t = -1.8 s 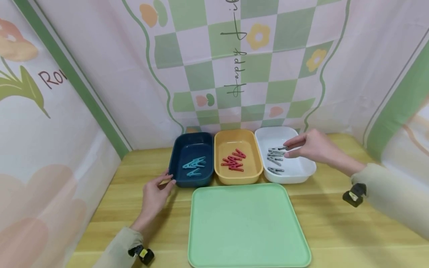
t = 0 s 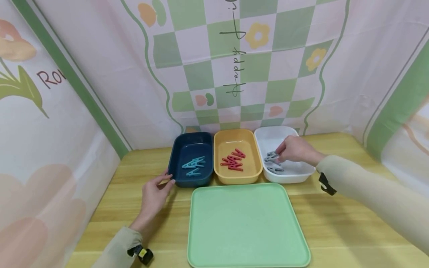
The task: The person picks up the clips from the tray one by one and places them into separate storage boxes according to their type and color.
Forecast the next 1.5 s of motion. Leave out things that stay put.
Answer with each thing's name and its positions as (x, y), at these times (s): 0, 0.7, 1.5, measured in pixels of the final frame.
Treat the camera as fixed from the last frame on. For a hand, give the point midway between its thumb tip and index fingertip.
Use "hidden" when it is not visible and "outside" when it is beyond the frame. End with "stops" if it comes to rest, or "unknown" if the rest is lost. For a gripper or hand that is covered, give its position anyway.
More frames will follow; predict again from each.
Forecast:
right hand: (285, 158) (288, 157) (297, 186)

